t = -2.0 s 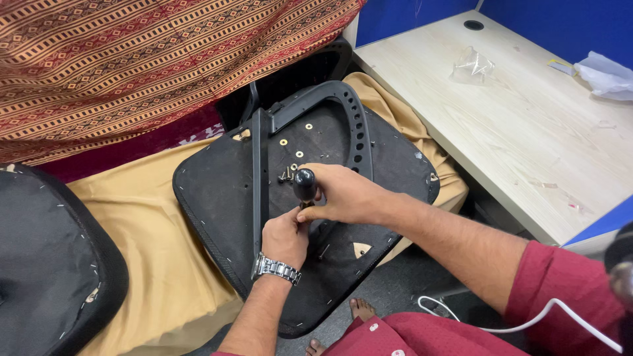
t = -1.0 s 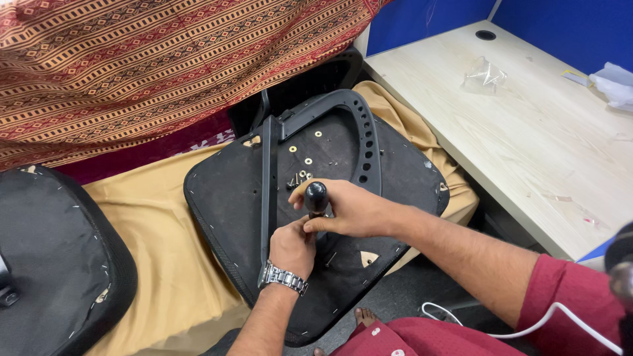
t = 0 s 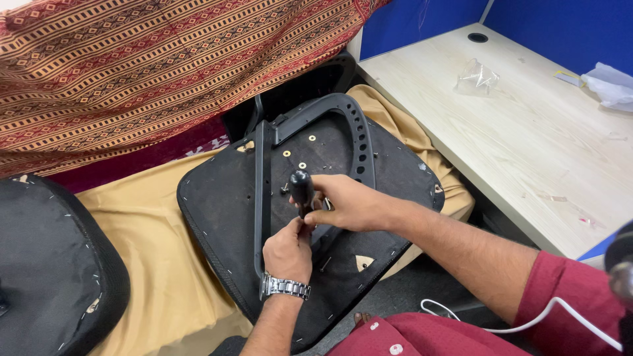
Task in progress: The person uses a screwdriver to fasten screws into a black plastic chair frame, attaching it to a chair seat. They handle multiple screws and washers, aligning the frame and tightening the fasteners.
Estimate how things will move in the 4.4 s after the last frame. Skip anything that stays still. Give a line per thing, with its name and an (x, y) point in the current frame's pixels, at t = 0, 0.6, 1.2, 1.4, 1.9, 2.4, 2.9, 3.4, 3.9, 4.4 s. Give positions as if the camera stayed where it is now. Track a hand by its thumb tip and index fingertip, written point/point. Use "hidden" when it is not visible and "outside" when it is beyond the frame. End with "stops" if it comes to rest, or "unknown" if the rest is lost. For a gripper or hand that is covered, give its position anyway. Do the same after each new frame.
black-handled screwdriver: (303, 194) (307, 201) (304, 215) (305, 213) (305, 210) (304, 218) (306, 211) (307, 213) (306, 210) (301, 210)
left hand: (306, 222)/(307, 217) (309, 228)/(311, 224) (307, 232)/(307, 225) (307, 232)/(309, 227) (307, 230)/(308, 221) (306, 232)/(307, 228) (304, 232)/(309, 221) (303, 231)/(308, 221) (308, 234)/(310, 218) (302, 235)/(311, 221)
right hand: (302, 224)/(297, 203) (305, 229)/(304, 208) (299, 246)/(312, 216) (296, 243)/(303, 216) (303, 241)/(310, 209) (306, 243)/(317, 215) (307, 242)/(313, 211) (305, 243)/(302, 214) (300, 241)/(291, 212) (301, 246)/(292, 216)

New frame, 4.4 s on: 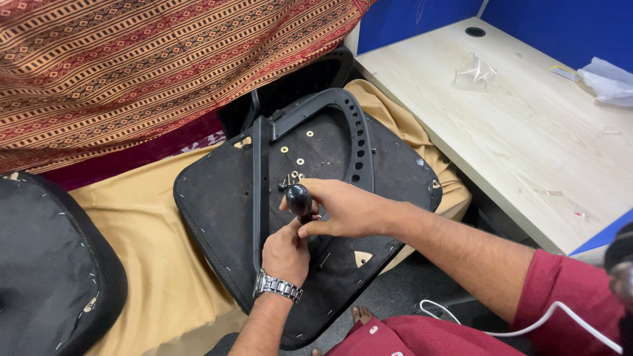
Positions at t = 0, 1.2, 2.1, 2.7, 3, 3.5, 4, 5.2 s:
right hand: (301, 242)/(291, 211) (300, 236)/(311, 204) (302, 232)/(312, 205) (299, 235)/(313, 204) (301, 234)/(303, 214) (304, 231)/(304, 207) (300, 228)/(301, 206) (300, 229)/(296, 205)

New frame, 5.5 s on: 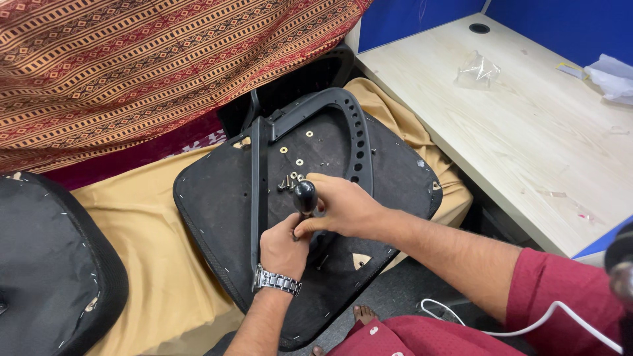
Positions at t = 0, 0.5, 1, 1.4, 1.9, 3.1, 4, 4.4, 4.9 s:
black-handled screwdriver: (305, 201) (318, 190) (311, 192) (322, 182) (378, 151) (336, 147) (338, 165) (342, 167) (346, 170)
black plastic chair armrest frame: (360, 155) (359, 151) (359, 154) (362, 154) (350, 166) (362, 180) (362, 184) (358, 173) (365, 162)
left hand: (309, 222)/(307, 216) (305, 219)/(305, 212) (305, 218)/(304, 210) (311, 221)/(306, 209) (305, 244)/(303, 227) (301, 266)/(284, 238) (323, 236)/(319, 223) (320, 199)/(320, 195) (331, 199)/(330, 195)
right hand: (298, 235)/(309, 205) (303, 220)/(318, 199) (301, 223)/(316, 198) (305, 205)/(321, 192) (355, 157)/(355, 153) (335, 164)/(337, 161) (339, 181)/(338, 177) (342, 184)/(341, 182) (343, 185)/(342, 184)

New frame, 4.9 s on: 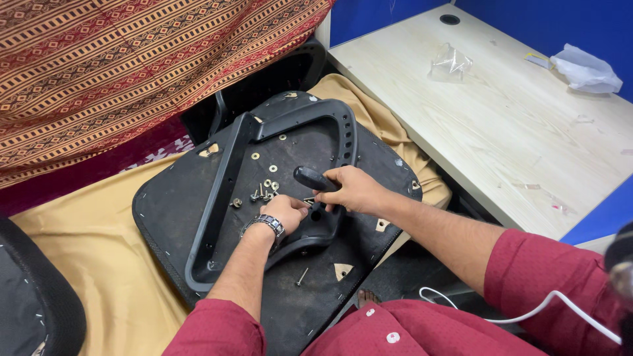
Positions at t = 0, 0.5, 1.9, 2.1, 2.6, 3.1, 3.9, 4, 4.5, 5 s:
black-handled screwdriver: (320, 182) (309, 194) (304, 194) (305, 194) (309, 188) (323, 147) (319, 152) (320, 153) (300, 170) (302, 166)
black plastic chair armrest frame: (341, 170) (346, 165) (345, 165) (347, 165) (347, 163) (339, 181) stops
left hand: (307, 211)/(306, 206) (310, 211)/(308, 205) (311, 209)/(310, 208) (312, 210)/(311, 208) (313, 214)/(310, 211) (308, 213)/(308, 210) (309, 213)/(309, 211) (308, 213)/(308, 211) (306, 216)/(307, 214) (321, 212)/(311, 218)
right hand: (318, 199)/(317, 197) (316, 211)/(315, 197) (314, 211)/(316, 203) (314, 211)/(315, 205) (313, 202)/(316, 199) (309, 151)/(313, 154) (306, 158)/(310, 160) (305, 159)/(310, 160) (300, 199)/(288, 183) (297, 195)/(292, 172)

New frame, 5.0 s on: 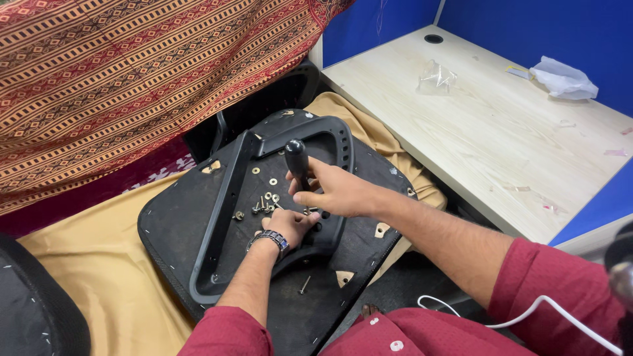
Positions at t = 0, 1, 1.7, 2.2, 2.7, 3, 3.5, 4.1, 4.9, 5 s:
black-handled screwdriver: (300, 172) (322, 164) (319, 166) (310, 173) (303, 178) (299, 179) (298, 180) (300, 182) (298, 176) (295, 177)
left hand: (320, 217)/(310, 224) (308, 219)/(306, 218) stops
right hand: (296, 200)/(290, 179) (310, 183)/(312, 173) (307, 187)/(310, 177) (299, 197)/(297, 181) (297, 204)/(298, 186) (293, 203)/(290, 189) (295, 202)/(295, 182) (298, 208)/(291, 196) (303, 199)/(290, 189) (299, 199)/(289, 188)

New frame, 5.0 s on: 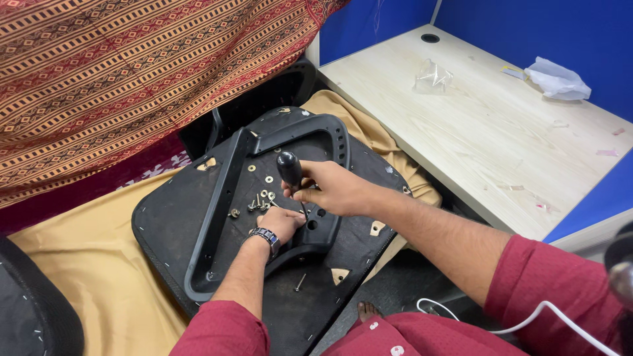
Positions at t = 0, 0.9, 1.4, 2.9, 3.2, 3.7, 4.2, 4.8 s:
black-handled screwdriver: (292, 176) (308, 163) (308, 166) (306, 169) (304, 170) (310, 166) (309, 172) (301, 173)
right hand: (296, 199)/(286, 187) (301, 180)/(299, 170) (302, 183)/(300, 174) (301, 187)/(298, 178) (301, 188)/(297, 180) (304, 183)/(301, 174) (303, 192)/(300, 183) (294, 195)/(285, 182)

